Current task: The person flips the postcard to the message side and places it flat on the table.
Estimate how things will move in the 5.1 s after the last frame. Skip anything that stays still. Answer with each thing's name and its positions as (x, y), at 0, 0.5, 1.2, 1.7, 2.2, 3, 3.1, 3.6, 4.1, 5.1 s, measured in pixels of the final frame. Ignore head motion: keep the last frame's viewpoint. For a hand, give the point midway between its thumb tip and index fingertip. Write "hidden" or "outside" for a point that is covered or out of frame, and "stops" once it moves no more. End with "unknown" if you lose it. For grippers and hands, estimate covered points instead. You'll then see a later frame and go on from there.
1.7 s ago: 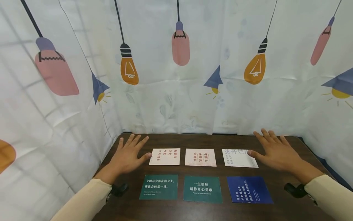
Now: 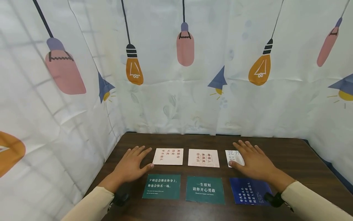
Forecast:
left hand: (146, 158) (145, 162) (144, 168) (144, 170) (144, 175) (144, 179) (144, 179) (144, 181) stops
right hand: (228, 154) (220, 157) (211, 163) (205, 166) (198, 170) (189, 176) (188, 177) (183, 179) (177, 183) (172, 186)

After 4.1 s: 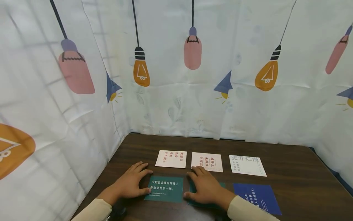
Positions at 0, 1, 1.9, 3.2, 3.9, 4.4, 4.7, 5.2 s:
green postcard with white back: (165, 189) (165, 189) (165, 189) (166, 185) (167, 182) (167, 180) stops

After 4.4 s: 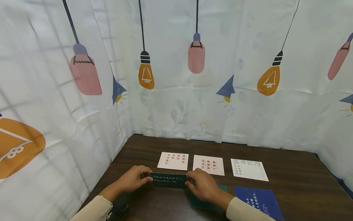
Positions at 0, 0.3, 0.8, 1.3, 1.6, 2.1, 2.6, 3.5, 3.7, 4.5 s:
green postcard with white back: (169, 180) (169, 178) (169, 178) (168, 180) (169, 180) (169, 181) (168, 184) (168, 187) stops
left hand: (147, 181) (148, 179) (147, 180) (145, 182) (145, 182) (148, 180) (149, 184) (148, 188) stops
right hand: (181, 186) (180, 184) (180, 184) (180, 185) (180, 185) (178, 186) (177, 190) (176, 194) stops

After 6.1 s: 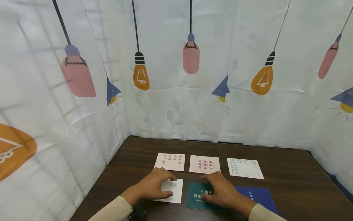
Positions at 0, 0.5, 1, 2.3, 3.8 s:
left hand: (169, 189) (176, 189) (181, 192) (186, 195) (187, 189)
right hand: (196, 190) (204, 189) (209, 190) (212, 193) (212, 192)

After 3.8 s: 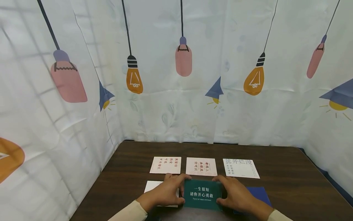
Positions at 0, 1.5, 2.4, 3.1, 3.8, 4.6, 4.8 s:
green postcard with white back: (202, 195) (202, 192) (204, 186) (204, 189) (204, 192) stops
left hand: (184, 192) (178, 197) (180, 191) (179, 192) (180, 192) (183, 196) (183, 197)
right hand: (209, 194) (213, 197) (214, 194) (216, 192) (215, 193) (212, 197) (212, 198)

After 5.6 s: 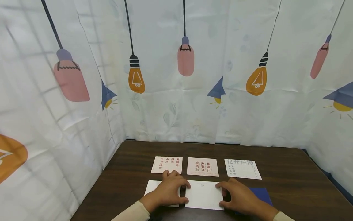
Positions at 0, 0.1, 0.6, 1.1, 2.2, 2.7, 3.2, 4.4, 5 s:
left hand: (184, 197) (184, 197) (184, 197) (186, 196) (198, 197) (203, 199) (211, 201) (223, 203) (228, 204)
right hand: (213, 200) (213, 200) (213, 200) (213, 199) (225, 196) (232, 197) (237, 198) (249, 197) (254, 198)

